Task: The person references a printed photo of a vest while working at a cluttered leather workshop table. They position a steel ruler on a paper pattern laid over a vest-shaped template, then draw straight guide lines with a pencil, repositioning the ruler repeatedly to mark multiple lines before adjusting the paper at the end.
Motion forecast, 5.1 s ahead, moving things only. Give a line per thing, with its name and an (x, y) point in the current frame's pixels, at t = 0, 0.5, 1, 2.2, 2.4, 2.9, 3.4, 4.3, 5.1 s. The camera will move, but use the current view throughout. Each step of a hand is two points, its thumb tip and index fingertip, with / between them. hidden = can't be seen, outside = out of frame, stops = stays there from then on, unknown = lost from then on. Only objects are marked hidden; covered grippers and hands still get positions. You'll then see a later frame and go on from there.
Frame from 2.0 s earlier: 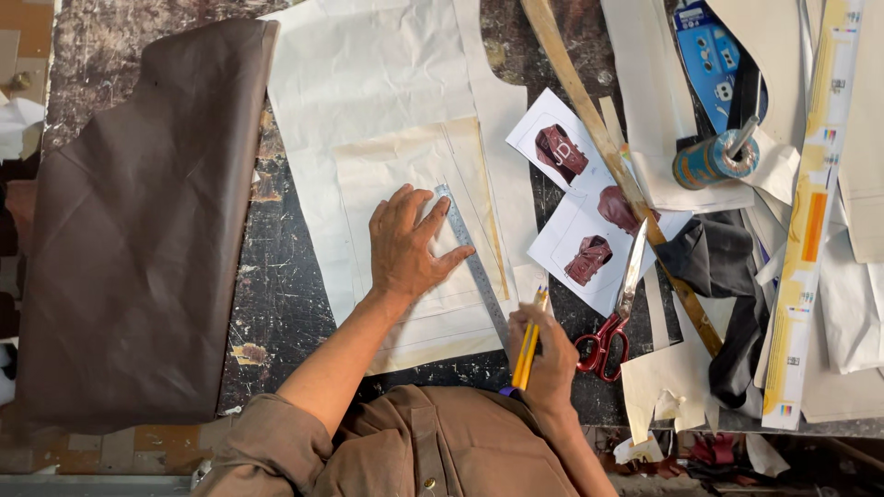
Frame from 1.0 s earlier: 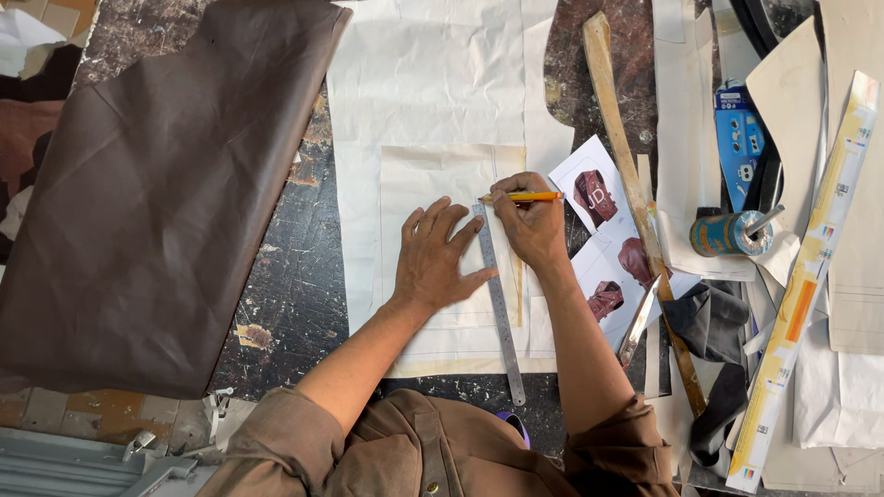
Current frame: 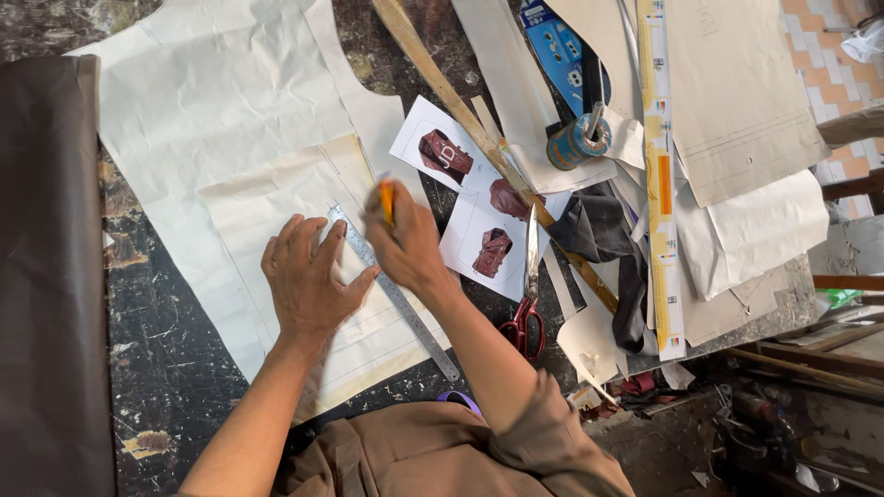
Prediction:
steel ruler: (395, 293) (394, 290) (395, 292) (296, 216) (298, 216) (295, 212) (288, 214) (281, 226) (287, 217)
bunch of yellow pencils: (388, 204) (445, 354) (452, 350) (356, 207) (357, 211) (373, 206) (370, 206) (362, 214) (383, 201)
left hand: (377, 272)/(343, 225) (382, 276)/(344, 230) (371, 296)/(371, 254) (242, 267)/(218, 250) (242, 269)/(222, 250) (229, 257)/(218, 240) (221, 259)/(210, 243) (313, 266)/(294, 231) (319, 262)/(291, 225)
right hand: (371, 219)/(374, 211) (433, 373)/(459, 354) (442, 369)/(461, 356) (360, 208)/(361, 174) (365, 211)/(365, 176) (387, 214)/(375, 172) (387, 215)/(368, 176) (382, 218)/(366, 176) (398, 214)/(382, 175)

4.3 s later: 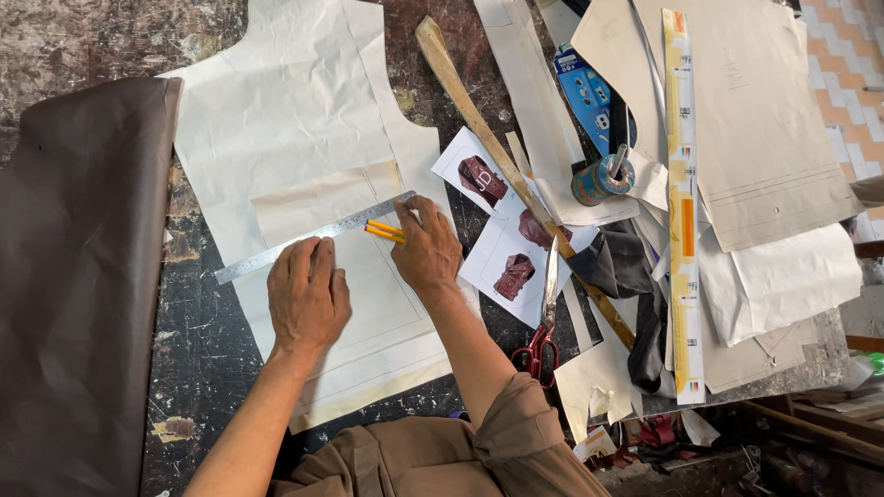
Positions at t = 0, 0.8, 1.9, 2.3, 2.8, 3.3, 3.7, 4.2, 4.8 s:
bunch of yellow pencils: (389, 232) (409, 222) (404, 218) (405, 220) (405, 222) (406, 219) (407, 221) (361, 173) (295, 209)
left hand: (340, 275)/(327, 242) (346, 272)/(325, 237) (358, 267)/(330, 227) (378, 267)/(333, 231) (375, 269)/(334, 229) (374, 268)/(334, 228) (375, 269)/(345, 225) (367, 265)/(334, 223) (363, 265)/(330, 236)
right hand: (407, 237)/(396, 198) (422, 235)/(411, 198) (417, 233)/(403, 198) (417, 236)/(405, 198) (418, 234)/(404, 197) (418, 236)/(403, 197) (416, 236)/(403, 197) (334, 162)/(333, 181) (272, 219)/(282, 213)

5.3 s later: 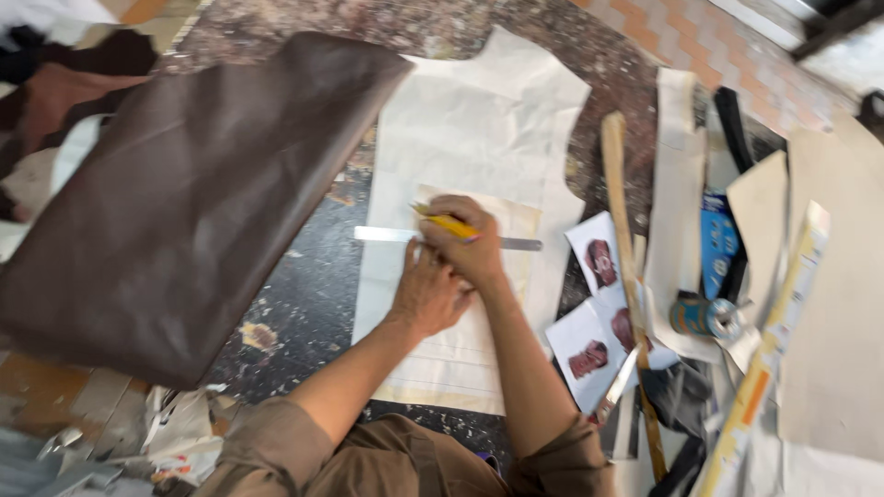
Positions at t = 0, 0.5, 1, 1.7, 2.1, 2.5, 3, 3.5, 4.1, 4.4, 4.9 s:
steel ruler: (447, 239) (445, 239) (450, 239) (447, 241) (450, 239) (450, 239) (449, 238) (446, 241) (441, 244) (455, 230) (520, 284)
bunch of yellow pencils: (447, 222) (455, 219) (449, 221) (510, 209) (455, 224) (450, 223) (535, 232) (584, 259) (505, 255) (511, 269) (528, 353)
left hand: (474, 295)/(464, 256) (473, 294)/(463, 254) (473, 293)/(461, 256) (474, 292)/(468, 246) (473, 292)/(460, 252) (474, 291)/(460, 254) (475, 291)/(468, 245) (476, 294)/(471, 248) (478, 362)/(491, 317) (472, 382)/(489, 338) (470, 384)/(492, 344)
right hand: (423, 220)/(434, 208) (440, 220)/(449, 207) (435, 224)/(443, 215) (497, 207)/(503, 202) (443, 227)/(449, 219) (437, 225)/(444, 218) (521, 233)/(529, 227) (577, 250)/(573, 251) (505, 265)/(508, 245) (509, 278)/(518, 268) (513, 349)/(523, 349)

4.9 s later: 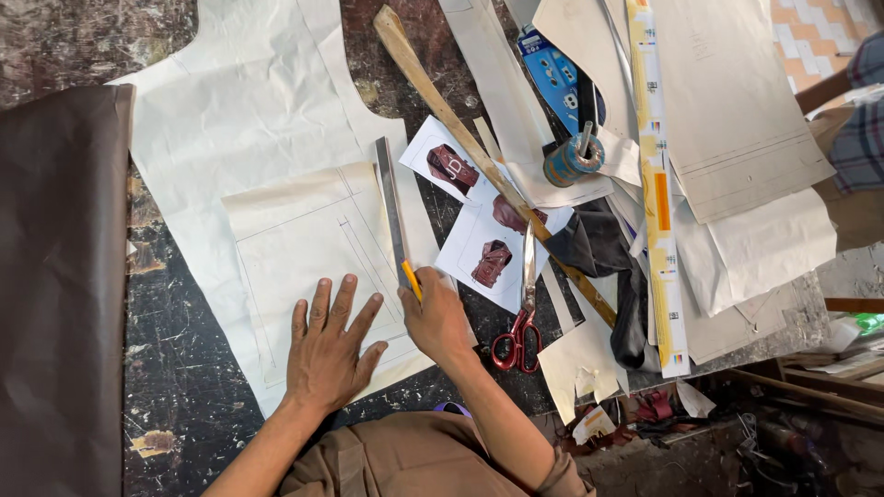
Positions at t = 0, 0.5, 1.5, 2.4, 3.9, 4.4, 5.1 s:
steel ruler: (394, 221) (381, 236) stops
bunch of yellow pencils: (414, 283) (405, 283) (253, 250) (426, 244) (419, 288) stops
small paper pattern piece: (322, 271) (322, 267) (302, 247) (300, 257) (281, 262) (272, 264) (250, 296)
left hand: (382, 344)/(379, 296) (259, 268)/(265, 252) (197, 232)/(206, 208) (205, 246)/(203, 214) (315, 353)/(316, 325) (329, 334)/(347, 299) (356, 338)/(349, 268)
right hand: (402, 288)/(415, 281) (411, 252)/(378, 272) (232, 243)/(239, 227) (410, 244)/(400, 240) (435, 304)/(462, 273) (429, 320)/(446, 296) (497, 354)/(524, 339)

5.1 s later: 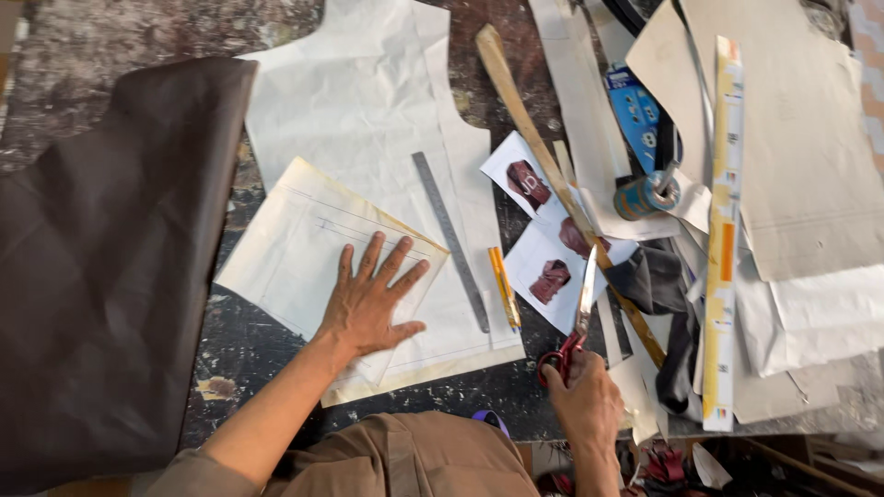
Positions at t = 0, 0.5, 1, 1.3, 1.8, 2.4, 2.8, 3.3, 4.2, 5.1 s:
small paper pattern piece: (333, 269) (339, 280) (339, 278) (339, 280) (342, 281) (317, 264) (378, 227) (358, 266) (352, 262) (359, 257)
red-handled scissors: (579, 329) (544, 335) (475, 336) (470, 328) (466, 321) (493, 347) (523, 372) (507, 369) (492, 382) (479, 377)
left hand: (423, 326)/(429, 259) (423, 295)/(431, 260) (427, 289)/(433, 254) (426, 293)/(435, 258) (431, 291)/(439, 259) (414, 264)/(409, 221) (373, 294)/(403, 259) (345, 323)/(374, 282) (408, 278)/(400, 231) (368, 264)/(342, 222)
right hand: (548, 369)/(576, 360) (525, 385)/(519, 387) (459, 361)/(469, 386) (448, 345)/(461, 372) (441, 339)/(452, 365) (485, 370)/(487, 394) (528, 377)/(526, 400) (518, 393)/(518, 424) (491, 410)/(507, 426) (486, 409)/(498, 429)

